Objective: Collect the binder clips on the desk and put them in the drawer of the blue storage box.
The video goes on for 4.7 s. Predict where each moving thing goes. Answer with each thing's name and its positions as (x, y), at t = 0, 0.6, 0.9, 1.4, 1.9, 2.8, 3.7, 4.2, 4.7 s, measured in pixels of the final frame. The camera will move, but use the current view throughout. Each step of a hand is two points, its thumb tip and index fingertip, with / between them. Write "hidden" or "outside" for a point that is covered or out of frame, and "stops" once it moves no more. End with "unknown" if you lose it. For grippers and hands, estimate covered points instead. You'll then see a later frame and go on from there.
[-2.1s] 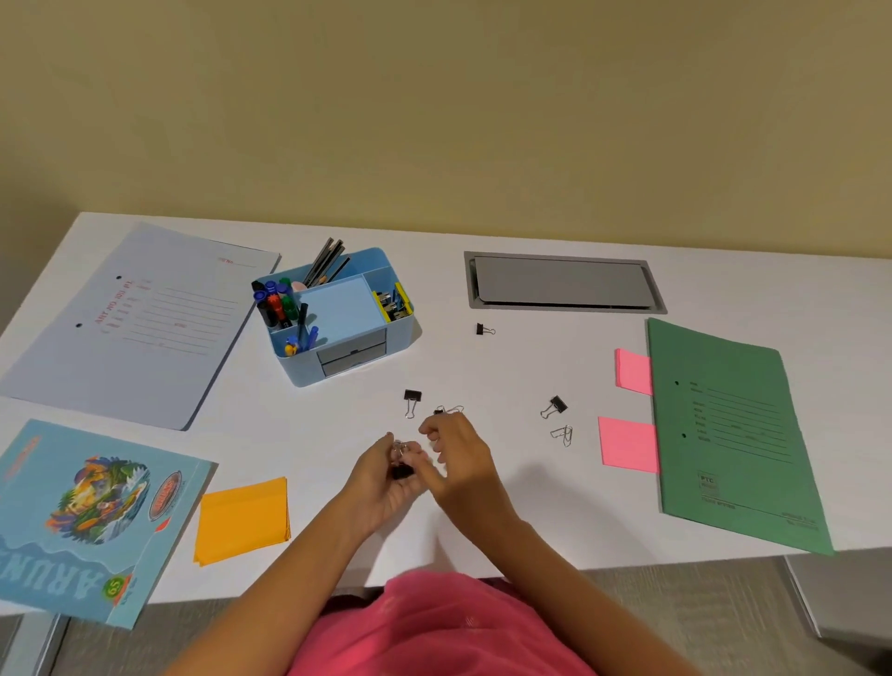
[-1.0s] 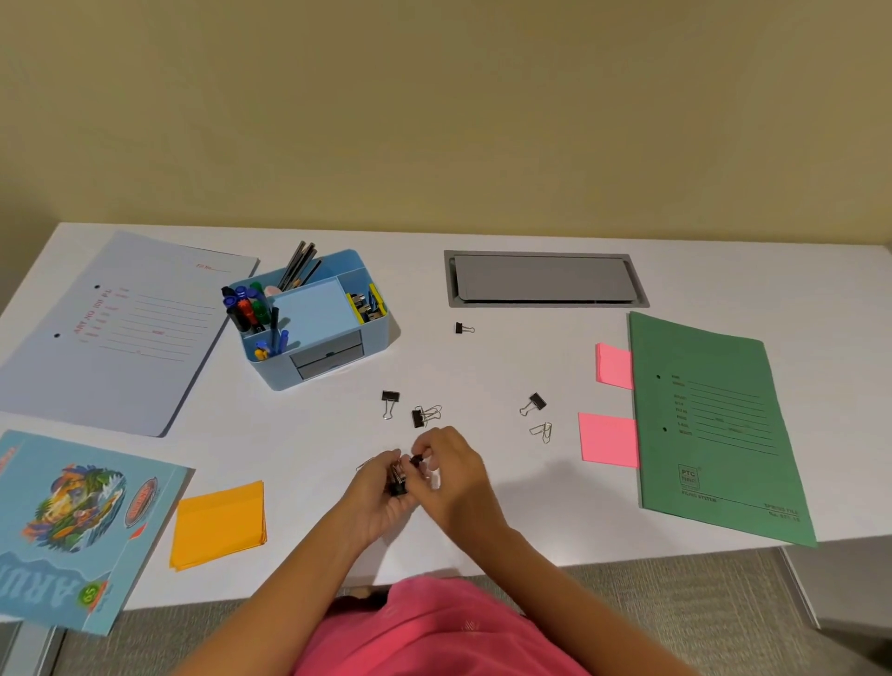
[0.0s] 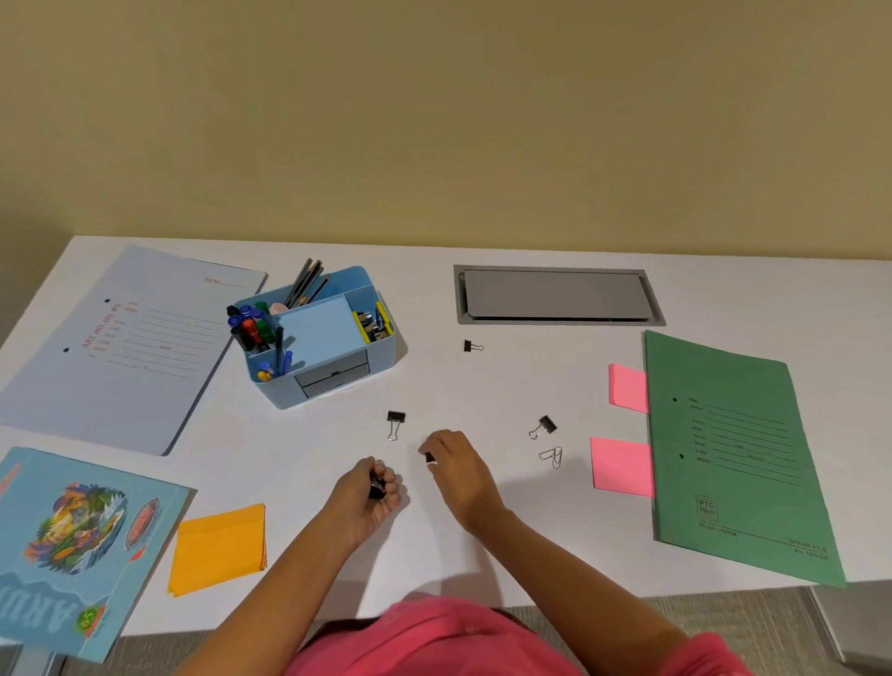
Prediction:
bunch of black binder clips: (376, 486) (392, 477) (371, 465) (353, 457) (390, 440) (396, 443) (402, 435) (389, 431) (384, 427)
black binder clip: (546, 425) (546, 425) (546, 425) (546, 425) (546, 425) (528, 415) (459, 388) hidden hidden
black binder clip: (470, 346) (470, 346) (470, 346) (470, 346) (470, 346) (470, 346) (470, 346) (470, 346) (464, 363)
left hand: (378, 464)/(381, 470) (409, 453)/(420, 450) (376, 445)/(391, 448) (352, 437)/(377, 436) (397, 420)/(409, 423) (398, 424)/(410, 425) (404, 416)/(419, 416) (395, 409)/(399, 409) (388, 407)/(397, 406)
right hand: (437, 470)/(423, 454) (401, 471)/(390, 468) (421, 439)/(390, 416) (421, 437)/(407, 419) (411, 429)/(404, 410) (540, 424)/(529, 412) (456, 407)/(448, 394) (448, 364)/(433, 339) (468, 365)/(464, 357)

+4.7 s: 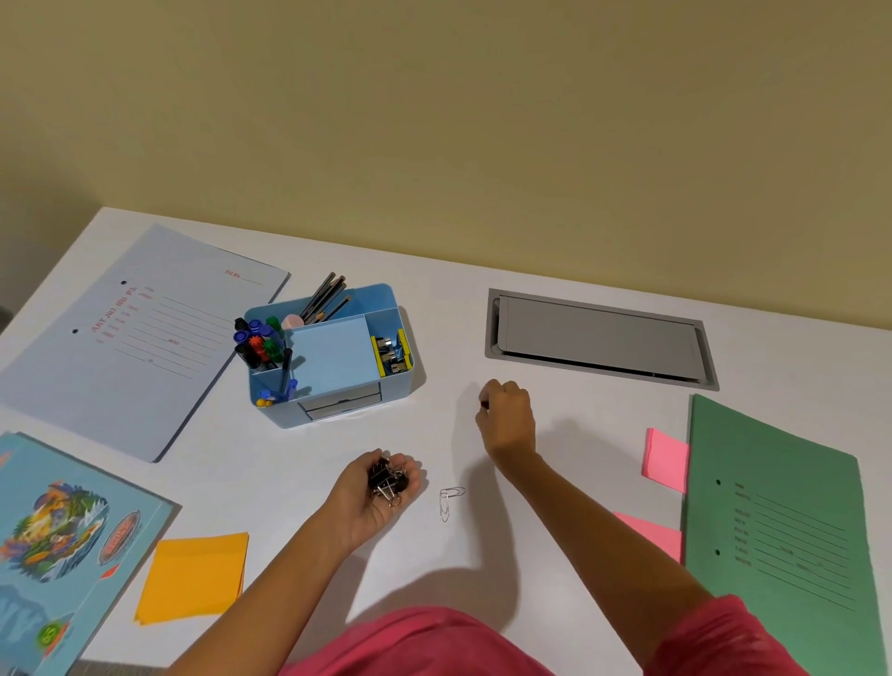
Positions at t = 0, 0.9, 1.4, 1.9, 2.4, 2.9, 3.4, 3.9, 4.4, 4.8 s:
bunch of black binder clips: (386, 479) (420, 449) (432, 454) (435, 456) (381, 418) (333, 422) stops
clear upper drawer: (340, 399) (340, 399) (340, 399) (338, 400) (341, 427) stops
left hand: (395, 452)/(404, 460) (399, 420)/(434, 414) (360, 418)/(375, 415) (350, 406)/(353, 402) (336, 445)/(363, 441) (331, 447)/(358, 444) (331, 448)/(357, 448) (325, 448)/(355, 442) stops

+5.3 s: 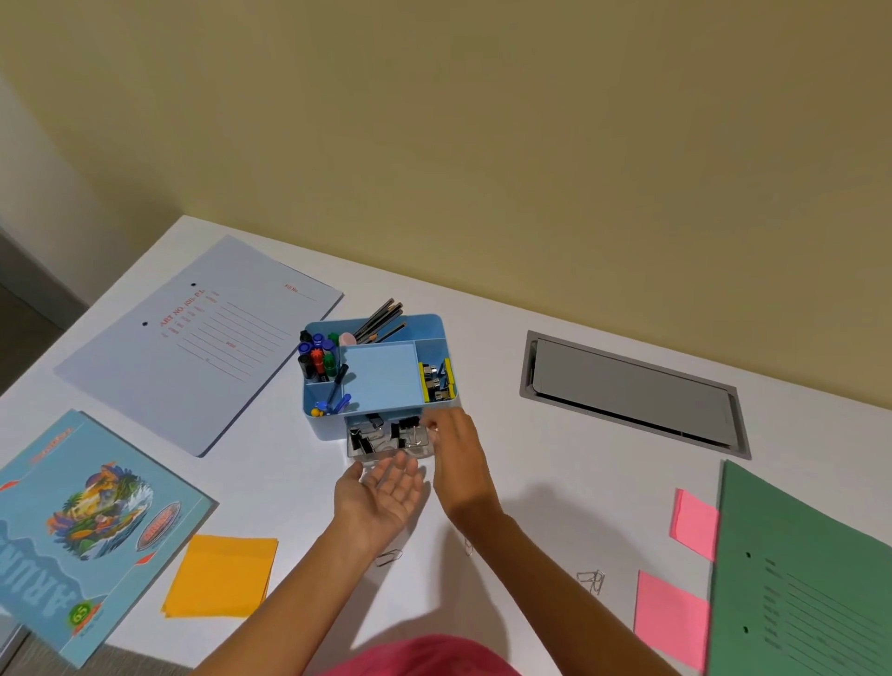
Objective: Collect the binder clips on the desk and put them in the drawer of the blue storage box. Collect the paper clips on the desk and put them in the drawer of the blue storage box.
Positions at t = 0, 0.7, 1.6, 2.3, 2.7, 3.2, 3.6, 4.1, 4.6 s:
clear upper drawer: (389, 442) (382, 416) stops
metal paper clip: (387, 557) (387, 557) (396, 573) (381, 575) hidden hidden hidden hidden hidden
metal paper clip: (468, 542) (468, 542) (468, 542) (460, 560) (392, 574) hidden hidden hidden hidden
left hand: (368, 460)/(400, 454) (387, 439)/(402, 432) (381, 568)/(385, 577) (373, 587)/(390, 590) (373, 546)/(389, 586) (391, 560)/(393, 576) (431, 561)/(431, 572) (480, 578)/(501, 593) (527, 598)/(549, 614)
right hand: (435, 429)/(421, 418) (497, 483)/(480, 480) (496, 557)/(490, 560) (470, 577)/(470, 584) (402, 587)/(400, 585) (507, 588)/(504, 591) (612, 599)/(612, 610) (601, 597)/(608, 605) (602, 607)/(627, 633)

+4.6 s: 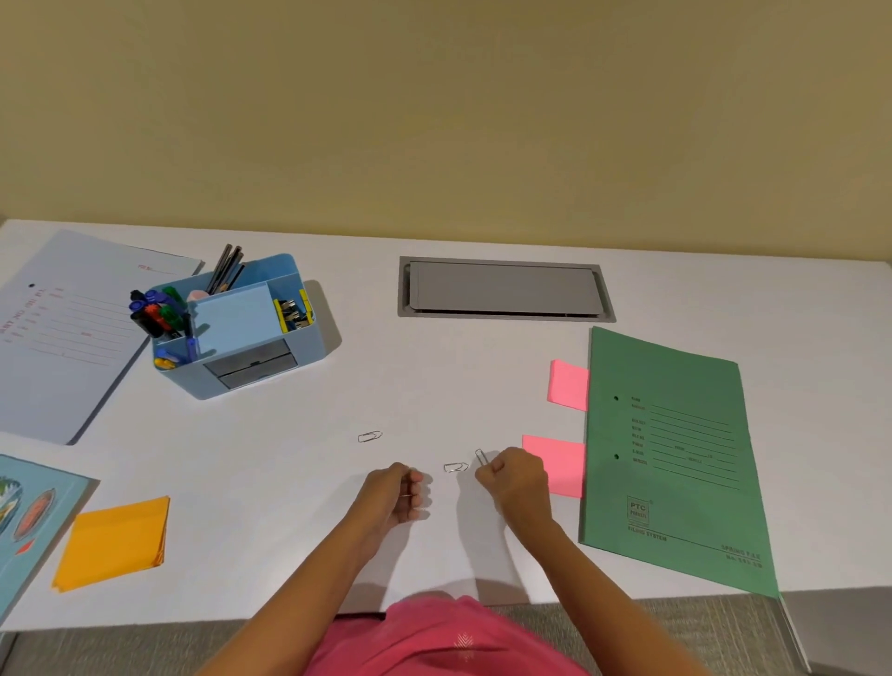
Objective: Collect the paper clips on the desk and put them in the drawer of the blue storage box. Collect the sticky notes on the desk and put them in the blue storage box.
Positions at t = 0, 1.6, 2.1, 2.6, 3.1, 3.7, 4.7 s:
left hand: (408, 477)/(424, 482) (365, 437)/(375, 434) (326, 435)/(347, 421) (275, 398)/(292, 376) (269, 409)/(258, 372) (266, 442)/(262, 403) (277, 437)/(268, 400)
right hand: (487, 471)/(503, 482) (408, 454)/(392, 448) (335, 432)/(322, 425) (336, 435)/(321, 424) (343, 435)/(333, 428) (305, 378)/(294, 387) (340, 409)/(341, 402)

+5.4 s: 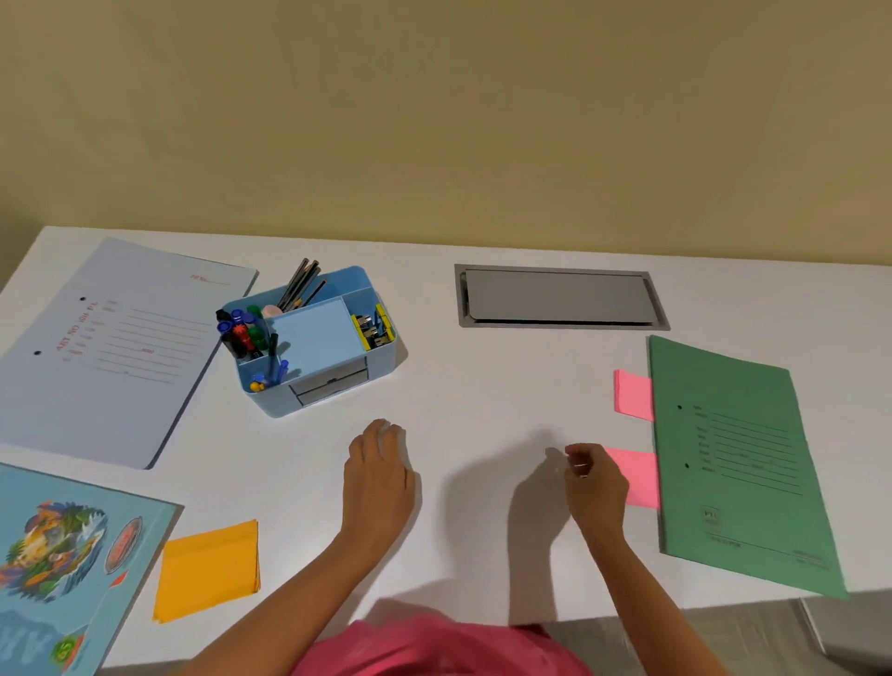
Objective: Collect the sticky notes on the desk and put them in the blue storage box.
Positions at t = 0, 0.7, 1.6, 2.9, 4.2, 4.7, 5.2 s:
large pink sticky note pad: (634, 477) (621, 481) (533, 464) (470, 489) (332, 545) (337, 556) (298, 544)
small pink sticky note pad: (634, 394) (634, 394) (638, 386) (452, 466) hidden hidden (296, 531)
orange sticky note pad: (208, 570) (208, 570) (208, 570) (208, 570) (215, 569) (225, 573) (303, 441)
left hand: (401, 487)/(399, 443) (461, 478)/(459, 446) (503, 459)/(502, 469) (433, 478)/(453, 469) (297, 565)/(301, 550) (311, 559)/(315, 556) (267, 553)/(274, 535)
right hand: (574, 475)/(566, 455) (624, 477)/(617, 455) (623, 409)/(610, 396) (476, 448)/(476, 439) (223, 561)/(227, 516) (246, 550)/(241, 517) (325, 432)/(322, 435)

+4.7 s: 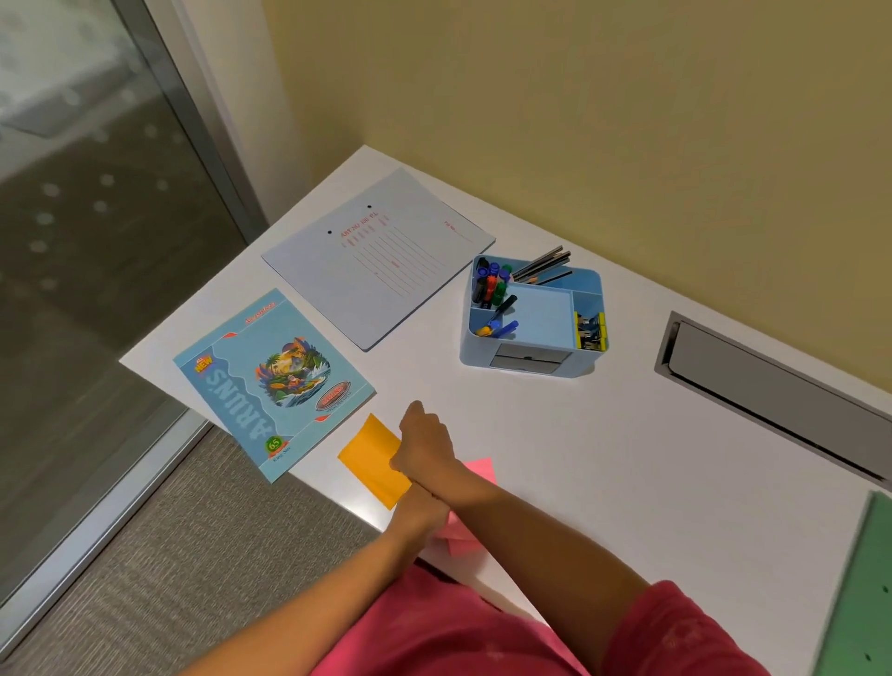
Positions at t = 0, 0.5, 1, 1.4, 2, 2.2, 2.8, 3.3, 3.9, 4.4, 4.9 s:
large pink sticky note pad: (468, 502) (451, 472) (456, 457) (464, 438) (473, 454) (477, 448) (540, 392) (621, 260) (582, 260) (568, 277) (581, 273)
small pink sticky note pad: hidden (444, 462) (454, 454) (463, 445) (472, 458) (476, 454) (539, 397) (619, 265) (580, 266) (567, 280) (580, 276)
orange sticky note pad: (379, 460) (501, 393) (472, 425) (471, 423) (476, 448) (480, 442) (545, 380) (622, 254) (588, 247) (568, 267) (584, 264)
left hand: (447, 491)/(445, 491) (424, 464)/(430, 454) (436, 436)/(435, 420) (438, 432)/(454, 412) (457, 453)/(470, 447) (459, 448)/(476, 448) (509, 394)/(520, 375) (557, 348)/(569, 321) (543, 290)/(548, 265) (547, 286)/(553, 262) (543, 272)/(551, 264)
right hand: (401, 453)/(406, 425) (520, 396)/(516, 397) (480, 439)/(474, 446) (473, 443)/(479, 427) (480, 463)/(480, 450) (482, 458)/(482, 445) (572, 395)/(557, 382) (648, 270)/(632, 257) (601, 263)/(592, 251) (579, 280)/(574, 264) (619, 296)/(620, 287)

